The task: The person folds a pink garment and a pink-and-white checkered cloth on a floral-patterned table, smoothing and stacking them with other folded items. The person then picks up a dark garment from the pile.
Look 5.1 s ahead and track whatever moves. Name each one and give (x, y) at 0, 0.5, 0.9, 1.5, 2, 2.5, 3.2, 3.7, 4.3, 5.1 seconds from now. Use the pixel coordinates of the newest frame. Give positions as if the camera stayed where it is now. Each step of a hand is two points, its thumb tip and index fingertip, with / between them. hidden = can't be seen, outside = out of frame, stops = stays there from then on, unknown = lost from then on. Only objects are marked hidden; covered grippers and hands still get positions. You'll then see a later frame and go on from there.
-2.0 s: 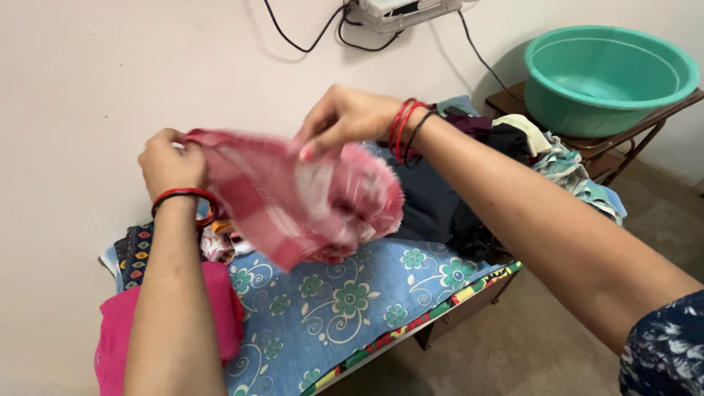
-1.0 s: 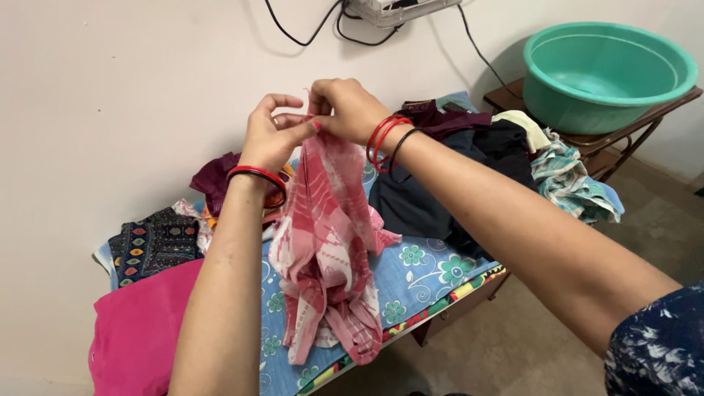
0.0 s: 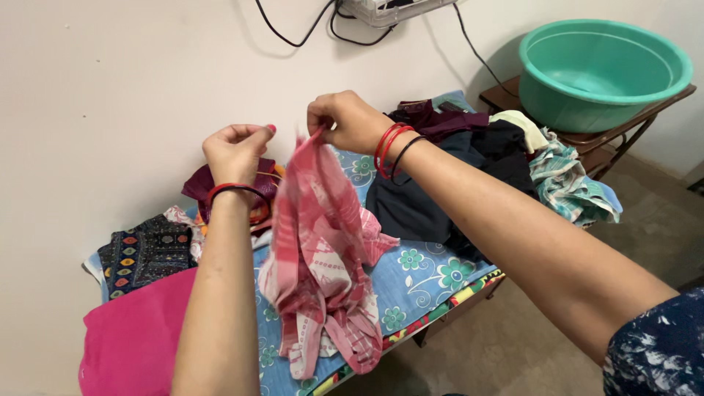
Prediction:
pink-and-white checkered cloth: (323, 259) (326, 277) (323, 261) (324, 267) (325, 263) (330, 257) (344, 262) (346, 273) (350, 274) (349, 249)
left hand: (271, 131)/(267, 135) (293, 218)/(291, 215) (297, 226)/(300, 223) (315, 224)/(312, 221) (303, 178)/(306, 172) (318, 159)/(319, 144) (317, 172)/(317, 159) (301, 177)/(305, 158) (328, 171)/(323, 165) (302, 193)/(301, 186)
right hand: (321, 140)/(317, 132) (344, 182)/(332, 184) (351, 206)/(350, 205) (357, 191)/(347, 190) (348, 179)/(341, 175) (334, 156)/(329, 153) (337, 165)/(331, 158) (341, 165)/(328, 160) (338, 159)/(334, 150) (336, 103)/(323, 105)

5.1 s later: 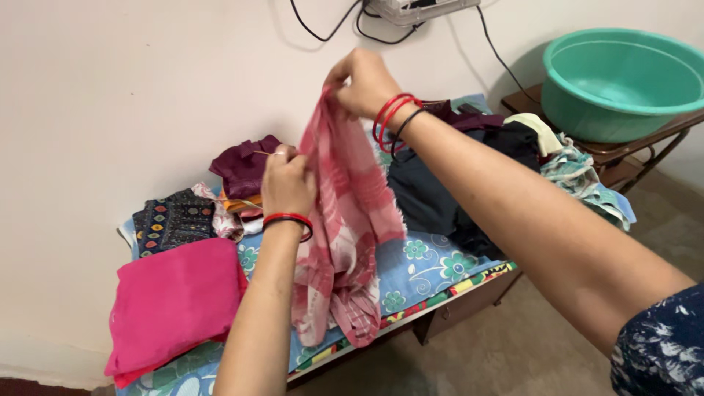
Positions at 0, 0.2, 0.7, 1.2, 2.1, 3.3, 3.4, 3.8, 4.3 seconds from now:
pink-and-white checkered cloth: (343, 220) (336, 195) (354, 190) (340, 185) (328, 169) (339, 183) (330, 162) (314, 112) (348, 160)
left hand: (306, 168)/(306, 162) (271, 162)/(271, 152) (309, 173)/(308, 176) (397, 226)/(395, 213) (366, 206)/(352, 208) (266, 184)/(251, 187) (224, 136)/(210, 137) (179, 78)/(171, 74) (250, 163)/(239, 171)
right hand: (340, 91)/(330, 92) (337, 44)/(329, 43) (342, 18)/(347, 23) (328, 30)/(333, 38) (314, 20)/(315, 28) (421, 31)/(417, 30) (434, 18)/(429, 17) outside outside

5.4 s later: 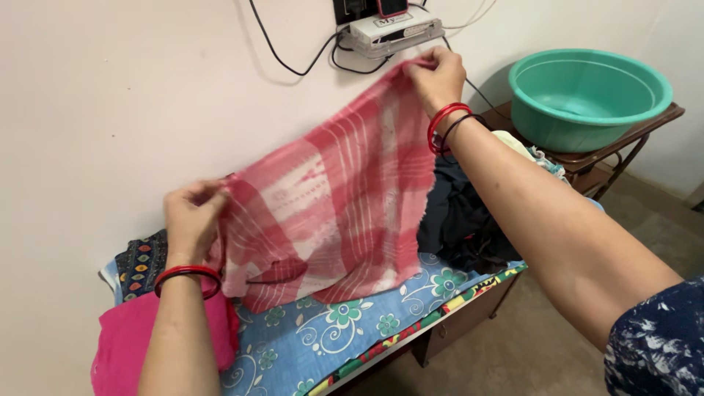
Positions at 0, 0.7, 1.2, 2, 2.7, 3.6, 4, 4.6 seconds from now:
pink-and-white checkered cloth: (332, 200) (325, 239) (330, 219) (330, 186) (334, 201) (335, 198) (318, 209) (327, 255)
left hand: (226, 191)/(229, 185) (298, 154)/(306, 156) (278, 189)/(273, 174) (264, 211)/(220, 208) (270, 235)/(229, 228) (182, 207)/(174, 206) (116, 213)/(94, 197) (128, 206)/(136, 190)
right hand: (410, 68)/(417, 66) (309, 164)/(306, 157) (326, 113)/(329, 108) (338, 49)/(338, 54) (345, 68)/(343, 71) (395, 75)/(395, 69) (403, 70)/(402, 67) (385, 54)/(379, 54)

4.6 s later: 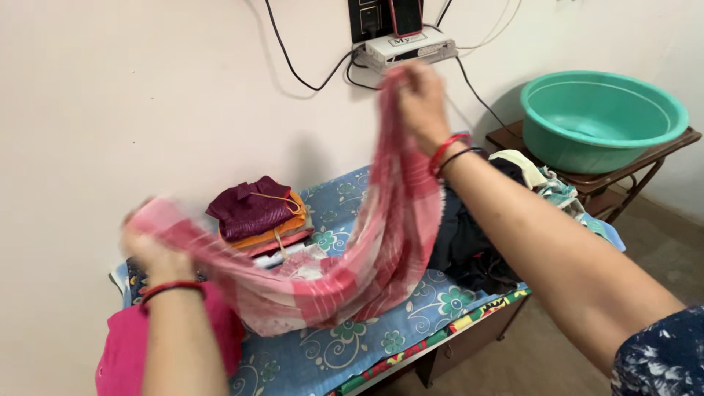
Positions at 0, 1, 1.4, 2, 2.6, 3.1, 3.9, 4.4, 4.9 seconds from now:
pink-and-white checkered cloth: (336, 270) (348, 247) (346, 231) (356, 221) (318, 205) (250, 176) (232, 157) (269, 196) (237, 170)
left hand: (138, 215)/(147, 200) (323, 197)/(324, 197) (363, 240)/(357, 237) (341, 307)/(335, 287) (174, 191)/(166, 187) (60, 94)/(12, 73) outside (105, 138)/(4, 87) (53, 137)/(44, 132)
right hand: (398, 75)/(393, 74) (307, 140)/(317, 145) (303, 126)/(313, 133) (356, 100)/(358, 103) (369, 79)/(371, 84) (314, 25)/(319, 19) outside (328, 24)/(317, 14) (340, 42)/(333, 50)

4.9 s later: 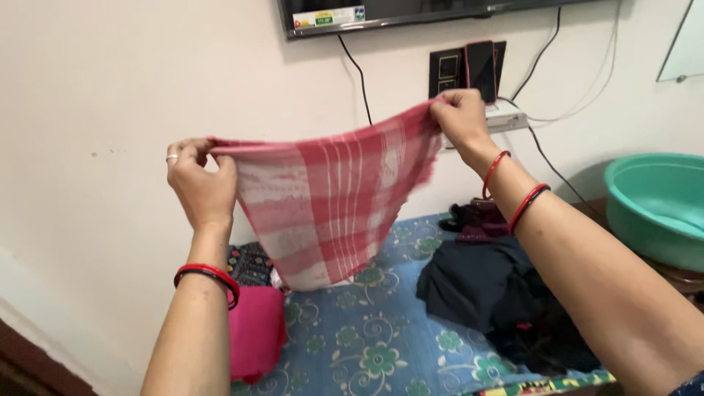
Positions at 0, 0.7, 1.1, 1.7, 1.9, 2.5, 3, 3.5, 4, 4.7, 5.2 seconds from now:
pink-and-white checkered cloth: (328, 198) (367, 313) (368, 343) (375, 350) (367, 344) (363, 315) stops
left hand: (219, 153)/(215, 149) (253, 308)/(263, 302) (264, 391)/(261, 391) (272, 333)/(273, 332) (274, 312)/(274, 310) (321, 306)/(315, 290) (351, 311)/(339, 293) (352, 310)/(339, 293) (348, 313)/(320, 301) (298, 316)/(293, 323) (332, 326)/(304, 312)
right hand: (436, 108)/(429, 113) (464, 246)/(464, 254) (501, 326)/(498, 326) (435, 277)/(433, 279) (418, 265)/(421, 267) (379, 266)/(376, 263) (359, 316)/(360, 293) (360, 323)/(361, 298) (361, 323)/(362, 296) (355, 324)/(349, 295) (359, 329)/(363, 300)

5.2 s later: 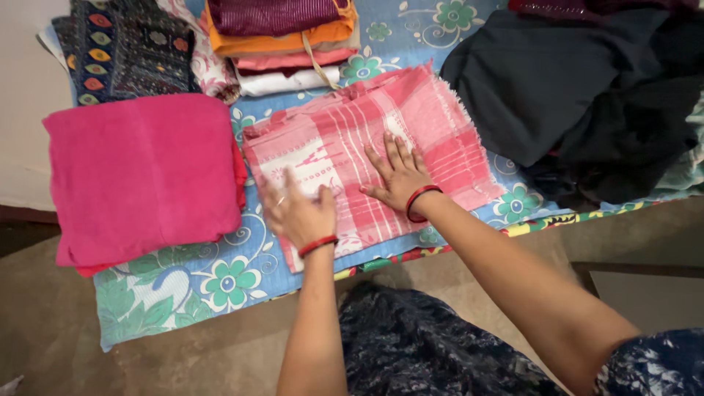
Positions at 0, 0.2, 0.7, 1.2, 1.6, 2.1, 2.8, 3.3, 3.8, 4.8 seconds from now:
pink-and-white checkered cloth: (368, 165) (368, 165) (366, 173) (359, 177) (327, 188) (310, 201) (307, 188) stops
left hand: (326, 191)/(281, 171) (315, 206)/(257, 211) (340, 212)/(328, 195) (357, 228)/(322, 192) (284, 216)/(294, 206) (284, 233)/(258, 224) (326, 212)/(309, 179) stops
right hand: (364, 191)/(369, 146) (380, 194)/(376, 154) (424, 181)/(466, 158) (427, 194)/(457, 171) (341, 221)/(332, 174) (327, 219)/(318, 199) (332, 216)/(334, 169) (328, 216)/(330, 166) (325, 212)/(326, 168) (325, 210)/(327, 171)

